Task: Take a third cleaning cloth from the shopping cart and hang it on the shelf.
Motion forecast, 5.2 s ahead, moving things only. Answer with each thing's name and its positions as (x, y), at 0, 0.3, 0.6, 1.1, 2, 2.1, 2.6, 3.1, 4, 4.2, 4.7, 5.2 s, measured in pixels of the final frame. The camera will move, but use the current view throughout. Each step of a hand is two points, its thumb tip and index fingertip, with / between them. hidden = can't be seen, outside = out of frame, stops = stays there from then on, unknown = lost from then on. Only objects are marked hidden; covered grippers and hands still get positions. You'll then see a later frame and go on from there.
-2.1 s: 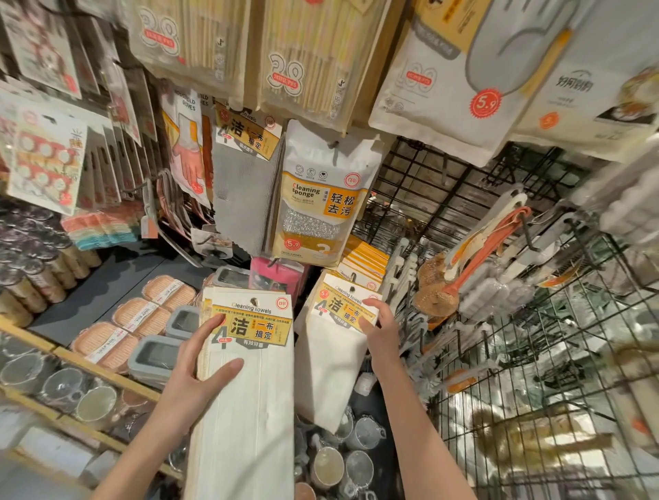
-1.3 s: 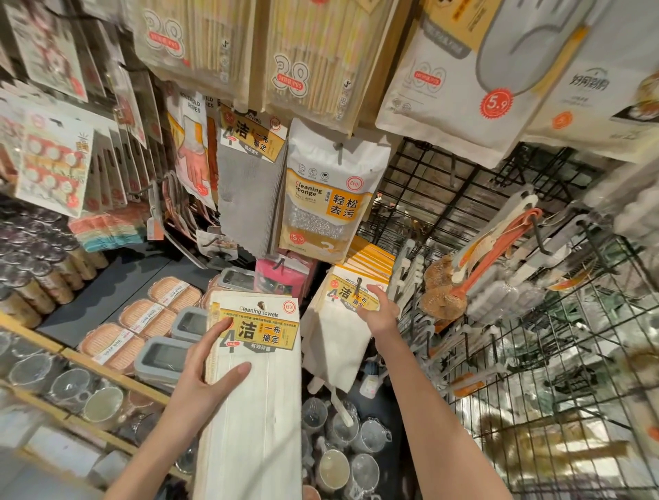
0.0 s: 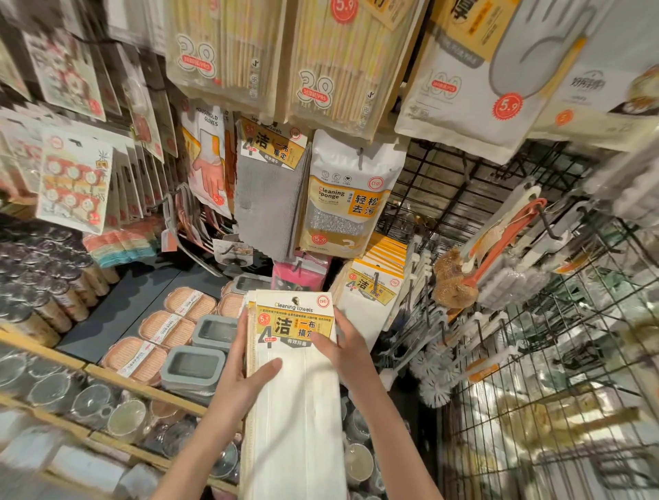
white cleaning towel pack: (295, 397) (250, 418) (207, 425) (274, 428) (363, 385) (369, 372) (373, 353) (373, 318) (366, 315) (375, 319) stops
white cleaning towel pack: hidden hidden hidden (249, 323) (280, 374) (278, 371) (278, 366) (272, 369) (291, 383) (293, 390) (291, 402) (294, 403)
left hand: (282, 360)/(250, 307) (279, 366)/(251, 316) (275, 363)/(248, 312) (286, 355)/(267, 317) (281, 348)/(267, 307) (277, 347)/(265, 305) (271, 344)/(260, 302) (260, 349)/(246, 307) (272, 353)/(247, 302) (275, 361)/(245, 306) (274, 368)/(240, 318) (276, 370)/(240, 318)
right hand: (312, 337)/(313, 314) (302, 347)/(312, 312) (296, 345)/(319, 310) (324, 343)/(335, 318) (377, 329)/(377, 304) (383, 324)/(383, 301) (389, 320)/(385, 304) (393, 318)/(381, 294) (374, 309)/(379, 289) (357, 316)/(358, 296) (310, 345)/(311, 311) (314, 348)/(327, 315)

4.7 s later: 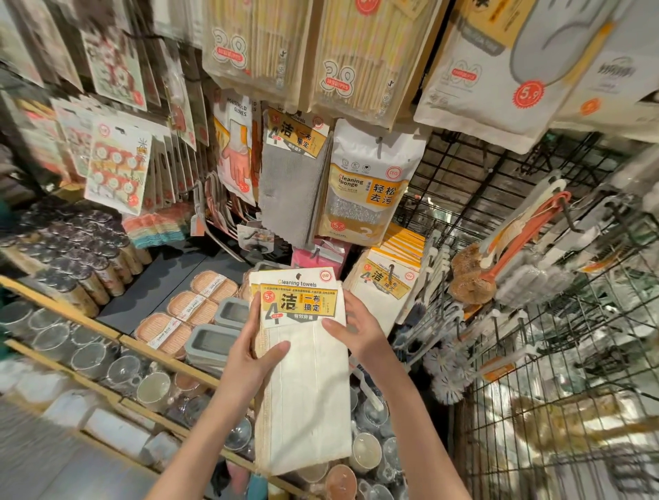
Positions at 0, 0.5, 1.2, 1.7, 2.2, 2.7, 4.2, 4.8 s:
white cleaning towel pack: (303, 369) (304, 374) (347, 361) (366, 338) (372, 330) (378, 312) (391, 270) (391, 270)
white cleaning towel pack: hidden hidden (279, 364) (277, 358) (280, 361) (283, 364) (304, 375) (311, 378)
left hand: (289, 342)/(259, 293) (291, 343)/(260, 293) (291, 337)/(273, 286) (276, 332)/(261, 282) (274, 330)/(257, 280) (279, 331)/(261, 280) (295, 345)/(285, 291) (302, 351)/(296, 299)
right hand: (323, 322)/(326, 291) (327, 325)/(341, 296) (373, 314)/(375, 290) (398, 310)/(400, 285) (402, 311)/(399, 298) (396, 305)/(394, 287) (338, 305)/(351, 270) (350, 313)/(347, 293)

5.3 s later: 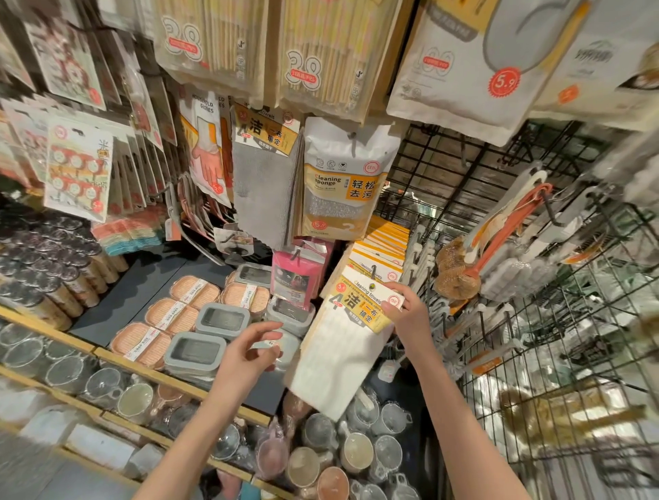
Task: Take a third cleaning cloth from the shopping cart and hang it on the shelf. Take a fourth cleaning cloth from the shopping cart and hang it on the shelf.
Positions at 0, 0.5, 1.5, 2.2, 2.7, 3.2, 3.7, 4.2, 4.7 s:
white cleaning towel pack: (343, 343) (351, 340) (357, 312) (366, 301) (366, 301) hidden hidden hidden hidden
left hand: (278, 349)/(283, 326) (273, 344)/(279, 331) (257, 338)/(263, 327) (193, 383)/(201, 362) outside unknown
right hand: (383, 306)/(381, 288) (384, 294)/(383, 280) (384, 273)/(397, 269) (273, 324)/(283, 304) outside unknown

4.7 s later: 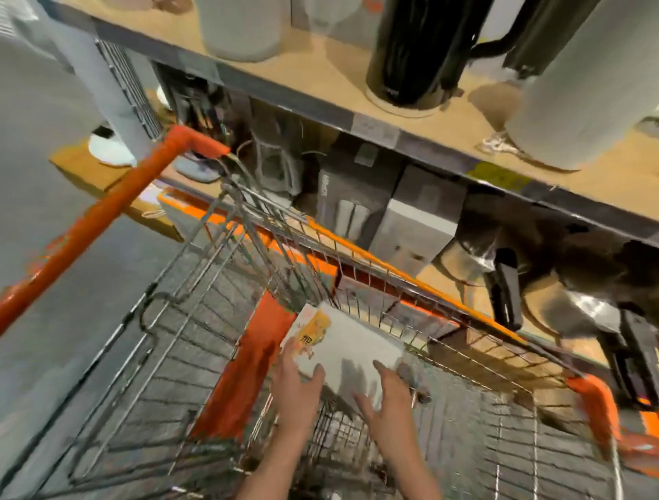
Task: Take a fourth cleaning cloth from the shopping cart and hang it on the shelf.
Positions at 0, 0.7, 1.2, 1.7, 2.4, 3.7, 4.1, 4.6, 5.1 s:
silver cleaning cloth with grey edge: (345, 353) (335, 375) (339, 383) (338, 387) (337, 389) (366, 328) (317, 357) outside hidden
left hand: (319, 369)/(292, 338) (310, 355)/(271, 353) (313, 371)/(272, 358) (313, 372)/(281, 360) (315, 372)/(279, 363) (350, 313)/(290, 263) (254, 345)/(205, 277) unknown
right hand: (351, 391)/(372, 359) (315, 332)/(330, 300) (314, 345)/(322, 312) (312, 345)/(318, 319) (310, 348)/(315, 323) (389, 272)/(398, 254) (315, 261)/(343, 222) unknown

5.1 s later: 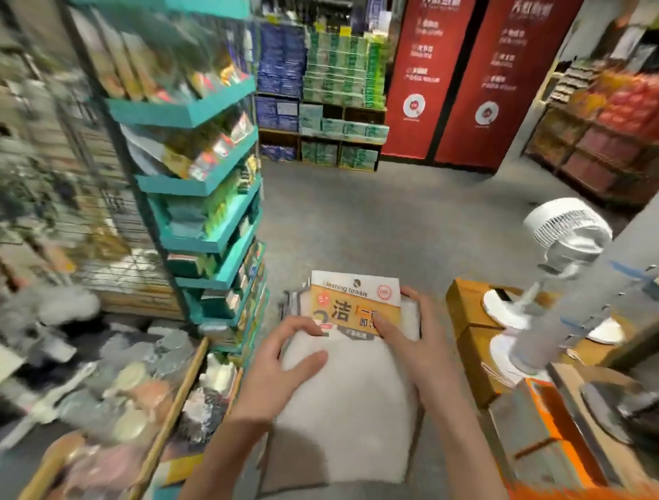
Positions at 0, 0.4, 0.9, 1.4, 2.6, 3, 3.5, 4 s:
silver cleaning cloth with grey edge: (348, 387) (245, 276) (125, 235) (32, 210) outside outside outside outside
silver cleaning cloth with grey edge: hidden hidden hidden (6, 270) outside outside outside outside
left hand: (332, 357)/(323, 342) (230, 270)/(217, 259) (91, 241)/(47, 221) outside outside outside outside outside
right hand: (374, 316)/(395, 286) (256, 241)/(267, 216) (140, 214)/(151, 201) (44, 194)/(45, 179) outside outside outside outside

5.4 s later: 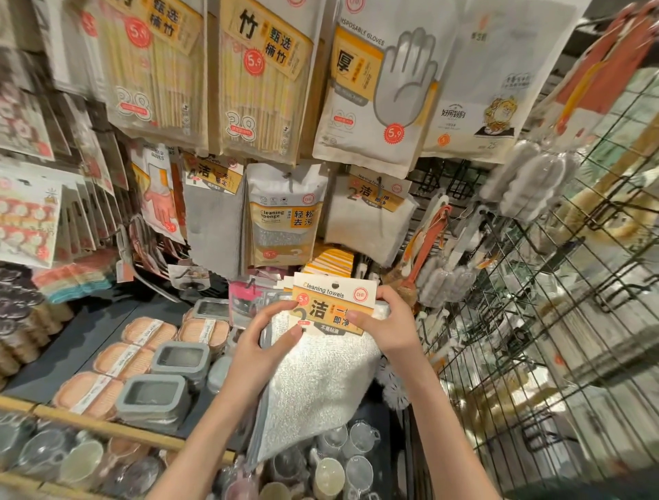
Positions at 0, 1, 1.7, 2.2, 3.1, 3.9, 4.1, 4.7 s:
silver cleaning cloth with grey edge: (317, 366) (350, 317) (352, 264) (358, 265) (366, 220) stops
stack of silver cleaning cloths: hidden (275, 384) (287, 365) (291, 359) (294, 343) (309, 348) (315, 350) (321, 345)
left hand: (302, 329)/(296, 304) (287, 322)/(278, 297) (277, 312)/(268, 284) (283, 314)/(276, 287) (275, 311)/(268, 284) (302, 309)/(284, 272) (309, 313)/(281, 267) (304, 308)/(289, 278)
right hand: (348, 312)/(358, 298) (392, 266)/(398, 249) (395, 218)/(407, 202) (398, 219)/(412, 202) (378, 228)/(385, 212) (339, 307)/(358, 276) (342, 313)/(364, 289) (359, 306)/(377, 291)

